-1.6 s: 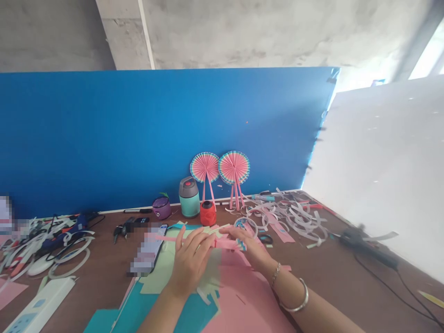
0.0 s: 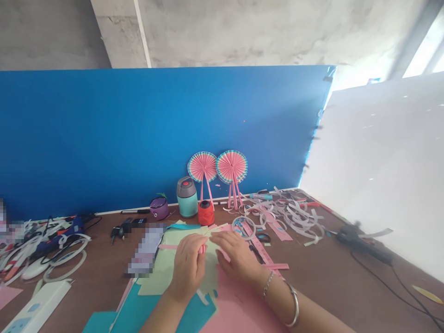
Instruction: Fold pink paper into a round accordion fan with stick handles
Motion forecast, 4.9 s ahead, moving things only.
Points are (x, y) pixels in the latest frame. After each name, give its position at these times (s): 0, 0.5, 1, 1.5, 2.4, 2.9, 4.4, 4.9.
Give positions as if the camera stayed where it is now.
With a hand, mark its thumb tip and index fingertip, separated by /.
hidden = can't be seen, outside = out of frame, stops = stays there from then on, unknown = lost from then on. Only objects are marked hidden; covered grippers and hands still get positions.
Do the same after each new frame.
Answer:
thin roll of double-sided tape: (243, 228) (238, 218) (222, 225) (214, 227) (216, 233) (215, 236) (220, 231) (221, 230)
left hand: (199, 249)/(207, 240) (199, 244)/(205, 243) (203, 243)/(207, 240) (203, 243)/(208, 234) (209, 248)/(217, 239) (204, 243)/(210, 233) (210, 246)/(213, 247) (210, 245)/(211, 246)
right hand: (222, 251)/(209, 240) (238, 225)/(236, 227) (225, 241)/(222, 245) (223, 246)/(216, 246) (219, 250)/(216, 248) (222, 249)/(221, 252) stops

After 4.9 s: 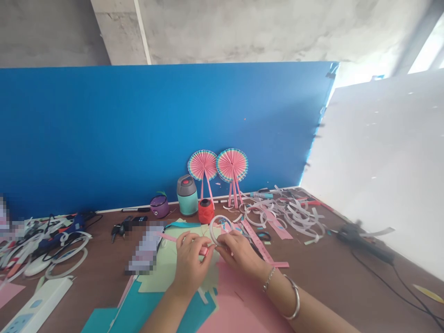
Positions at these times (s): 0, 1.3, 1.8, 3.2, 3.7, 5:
pink pleated paper fan with stick handle: (203, 250) (201, 249) (196, 246) (199, 250) (185, 242) (197, 241)
thin roll of double-sided tape: (221, 228) (219, 228) (219, 224) (222, 224) (248, 216) (252, 217)
short white strip of tape with backing: hidden hidden hidden hidden (200, 224) (210, 241)
left hand: (210, 243)/(211, 244) (206, 242)/(208, 247) (202, 239)/(203, 243) (203, 244)/(206, 248) (190, 236)/(192, 240) (201, 241)/(206, 244)
right hand: (219, 246)/(220, 247) (220, 244)/(217, 244) (227, 235)/(222, 238) (227, 233)/(222, 235) (245, 220)/(240, 217) (219, 242)/(220, 248)

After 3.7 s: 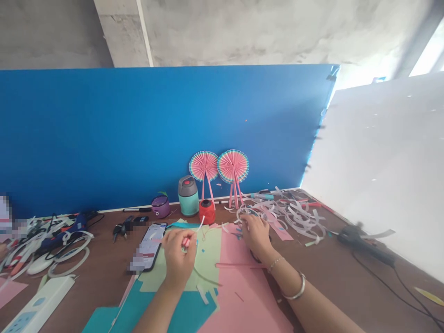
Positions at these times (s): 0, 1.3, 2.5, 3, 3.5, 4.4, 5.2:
pink pleated paper fan with stick handle: (186, 243) (198, 242) (201, 221) (204, 216) stops
short white strip of tape with backing: (201, 225) (210, 242) (218, 221) (208, 218) (208, 217) (208, 217) (206, 213)
left hand: (191, 237)/(193, 241) (202, 242)/(207, 245) (198, 213)/(207, 220) (200, 205)/(206, 212) (202, 206)/(209, 213) (202, 208)/(210, 216) (209, 210)/(212, 214)
right hand: (245, 222)/(240, 219) (219, 243)/(220, 249) (223, 223)/(222, 230) (211, 219)/(213, 226) stops

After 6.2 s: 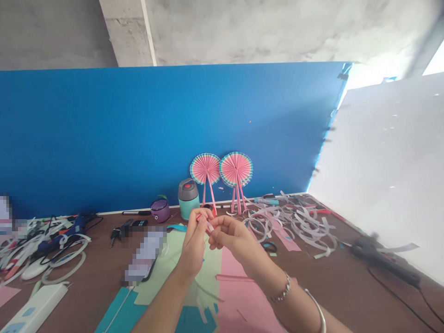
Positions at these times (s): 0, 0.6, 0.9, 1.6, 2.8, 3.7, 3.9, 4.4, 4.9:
pink pleated paper fan with stick handle: (206, 224) (207, 225) (207, 224) (207, 225) (208, 227) (209, 224) (207, 221) (216, 221) (215, 216)
short white strip of tape with backing: (210, 228) (211, 229) hidden hidden (208, 226) (209, 224) (205, 220) (216, 219) (216, 214)
left hand: (203, 214)/(208, 220) (205, 216)/(211, 222) (208, 219)/(214, 224) (210, 219)/(215, 227) (200, 210)/(200, 217) (205, 212)/(209, 216) (219, 217)/(216, 211) (206, 209)/(213, 207) (216, 220)/(217, 211)
right hand: (210, 232)/(212, 225) (212, 233)/(218, 223) (211, 231)/(217, 224) (214, 234)/(217, 225) (216, 241)/(215, 230) (210, 230)/(211, 221) (210, 227)/(213, 217) (222, 224)/(220, 214) (227, 216)/(221, 219)

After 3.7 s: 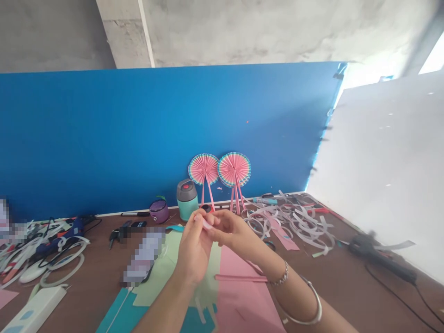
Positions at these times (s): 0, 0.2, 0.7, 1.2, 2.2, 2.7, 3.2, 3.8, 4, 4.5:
pink pleated paper fan with stick handle: (207, 224) (205, 221) (214, 221) (213, 216) (215, 224) (216, 225) stops
short white strip of tape with backing: (207, 224) (203, 220) (214, 219) (214, 214) hidden hidden hidden hidden hidden hidden
left hand: (202, 212)/(207, 217) (217, 218)/(214, 211) (204, 210)/(211, 207) (214, 220)/(215, 211) (217, 228)/(224, 221) stops
right hand: (208, 231)/(209, 222) (208, 228)/(211, 217) (220, 224)/(219, 214) (225, 216)/(219, 219) (222, 223)/(220, 230) (223, 224)/(221, 229) (225, 224)/(222, 230) (224, 225)/(224, 230) (225, 225)/(225, 230) (222, 224)/(228, 226)

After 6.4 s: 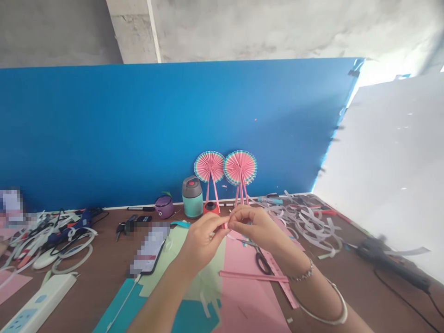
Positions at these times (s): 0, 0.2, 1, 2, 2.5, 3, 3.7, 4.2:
pink pleated paper fan with stick handle: (224, 225) (224, 225) (225, 225) (224, 224) (224, 223) (226, 216) (220, 209) (220, 209)
short white strip of tape with backing: hidden hidden hidden hidden hidden (234, 212) (261, 197) hidden
left hand: (226, 229)/(232, 222) (226, 228)/(232, 221) (225, 227)/(232, 221) (224, 228)/(231, 220) (225, 225)/(229, 219) (217, 219)/(222, 214) (211, 215)/(215, 208) (210, 215)/(214, 207)
right hand: (229, 224)/(231, 230) (230, 223)/(231, 231) (232, 225)/(233, 231) (231, 225)/(233, 230) (232, 221)/(236, 227) (246, 205)/(249, 212) (263, 195)/(261, 202) (237, 277)/(236, 273)

